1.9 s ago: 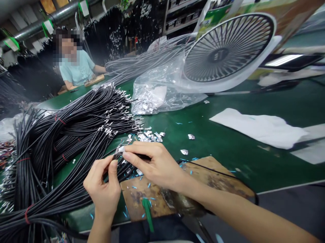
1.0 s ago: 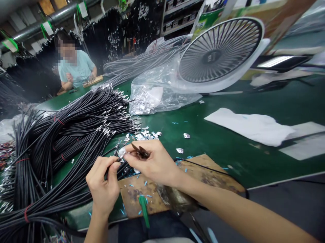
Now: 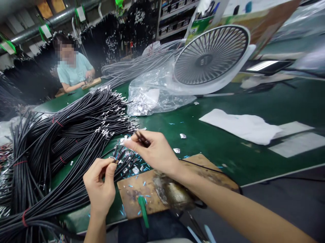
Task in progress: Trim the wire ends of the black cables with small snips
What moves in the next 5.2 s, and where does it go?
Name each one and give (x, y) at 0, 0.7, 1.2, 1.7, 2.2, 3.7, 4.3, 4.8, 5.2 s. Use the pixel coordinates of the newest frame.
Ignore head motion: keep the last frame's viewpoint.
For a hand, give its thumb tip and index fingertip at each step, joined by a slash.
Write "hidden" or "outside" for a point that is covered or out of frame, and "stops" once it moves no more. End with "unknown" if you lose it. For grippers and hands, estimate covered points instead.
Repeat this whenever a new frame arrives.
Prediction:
small dark snips: (142, 139) (139, 158) (139, 158) (141, 149) (145, 157) (139, 159) (139, 158) (140, 154) (133, 146)
left hand: (111, 164)/(116, 163) (118, 162)/(119, 162) (117, 164)/(119, 164) (114, 164)/(116, 166) (112, 164)/(114, 162) (108, 163)/(111, 169) (108, 164)/(110, 164) (110, 163)/(115, 168) (115, 163)/(116, 162)
right hand: (123, 141)/(131, 149) (125, 155)/(120, 159) (125, 154)/(125, 164) (121, 152)/(127, 163) (125, 152)/(126, 163) (122, 154)/(119, 166) (122, 152)/(117, 160) (121, 153)/(121, 158) (119, 158)/(128, 162)

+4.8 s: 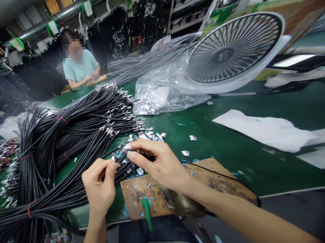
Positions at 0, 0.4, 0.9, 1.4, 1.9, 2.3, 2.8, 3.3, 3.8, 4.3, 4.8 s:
small dark snips: (146, 155) (139, 147) (140, 151) (140, 145) (166, 128) (143, 154) (141, 156) (143, 163) (148, 152) (145, 162) (135, 152)
left hand: (113, 162)/(118, 168) (118, 163)/(120, 162) (118, 160)/(123, 167) (120, 160)/(123, 165) (115, 160)/(121, 175) (117, 162)/(120, 166) (113, 161)/(116, 177) (113, 158)/(119, 172) (116, 161)/(118, 163) (117, 161)/(119, 162) (118, 164)/(122, 167)
right hand: (125, 152)/(125, 158) (123, 158)/(132, 163) (130, 153)/(134, 157) (120, 155)/(132, 156) (147, 125)/(149, 137) (126, 151)/(124, 154) (128, 154)/(126, 158) (130, 157)/(127, 160) (132, 150)/(130, 158) (130, 160)/(128, 159) (127, 164)/(133, 176)

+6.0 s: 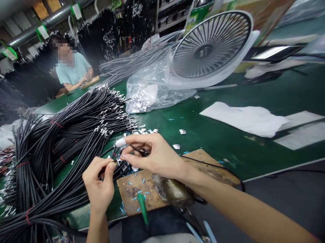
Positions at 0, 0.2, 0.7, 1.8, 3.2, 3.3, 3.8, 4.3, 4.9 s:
small dark snips: (140, 150) (137, 150) (139, 159) (135, 158) stops
black cable: (104, 171) (104, 171) (103, 172) (102, 171) (97, 172) stops
left hand: (112, 162)/(116, 166) (113, 162)/(116, 167) (111, 161)/(116, 166) (112, 161)/(111, 161) (105, 164)/(106, 165) (105, 164)/(106, 166) stops
right hand: (124, 157)/(115, 149) (124, 157)/(115, 153) (125, 152)/(115, 149) (122, 156)/(120, 161) (117, 152)/(115, 162) (117, 152)/(114, 160) (118, 154)/(120, 168) stops

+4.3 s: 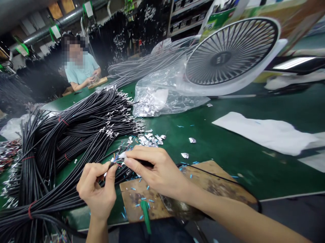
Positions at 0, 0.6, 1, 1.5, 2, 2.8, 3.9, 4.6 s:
small dark snips: (144, 163) (144, 163) (145, 163) (142, 158) (145, 158) (137, 146) (143, 158) (145, 152)
black cable: (104, 173) (104, 173) (103, 173) (102, 174) (109, 175) (109, 173) (107, 177) (111, 177)
left hand: (111, 165)/(112, 172) (112, 165)/(113, 170) (111, 165)/(115, 168) (113, 163)/(116, 169) (117, 165)/(119, 169) (118, 162)/(119, 164) (116, 166)/(118, 171) (122, 168)/(121, 176)
right hand: (125, 156)/(124, 169) (125, 156)/(125, 169) (125, 155)/(122, 164) (124, 157)/(126, 159) (126, 157)/(131, 165) (121, 159)/(129, 159) (122, 159)/(131, 166) (129, 161)/(139, 170)

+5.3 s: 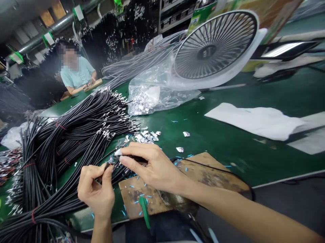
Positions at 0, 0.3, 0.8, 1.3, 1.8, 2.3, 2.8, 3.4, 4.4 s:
small dark snips: (138, 160) (139, 161) (138, 162) (140, 159) (137, 150) (162, 124) (137, 156) (132, 172) (140, 161)
black cable: (101, 176) (102, 177) (100, 178) (101, 178) (108, 177) (109, 175) (106, 177) stops
left hand: (107, 164)/(108, 180) (108, 165)/(110, 179) (105, 166)/(111, 175) (106, 166)/(113, 175) (116, 167)/(119, 173) (116, 164)/(120, 172) (114, 163)/(118, 171) (114, 163)/(118, 173) (114, 163)/(116, 168)
right hand: (120, 156)/(116, 159) (121, 156)/(115, 161) (121, 157)/(115, 161) (121, 153)/(118, 159) (119, 159)/(129, 160) (141, 126)/(146, 136) (123, 155)/(123, 160) (128, 159)/(121, 163) (124, 157)/(122, 161)

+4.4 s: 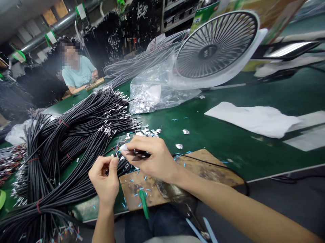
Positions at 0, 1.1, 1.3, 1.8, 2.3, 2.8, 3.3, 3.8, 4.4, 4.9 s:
small dark snips: (140, 154) (139, 157) (139, 158) (137, 152) (138, 151) (153, 130) (149, 131) (132, 149) (129, 150) (128, 156)
left hand: (116, 157)/(117, 162) (116, 157)/(118, 163) (117, 158)/(118, 162) (115, 159)/(121, 169) (116, 158)/(121, 166) (111, 151)/(118, 156) (118, 153)/(120, 152) (131, 147)/(127, 138) (127, 148)/(117, 136) (128, 152)/(115, 137)
right hand: (125, 150)/(123, 155) (124, 154)/(122, 156) (125, 153)/(123, 156) (122, 158)/(113, 146) (123, 157)/(117, 146) (135, 133)/(125, 128) (127, 142)/(121, 143) (114, 164)/(128, 170) (114, 161)/(118, 175) (117, 168)/(131, 182)

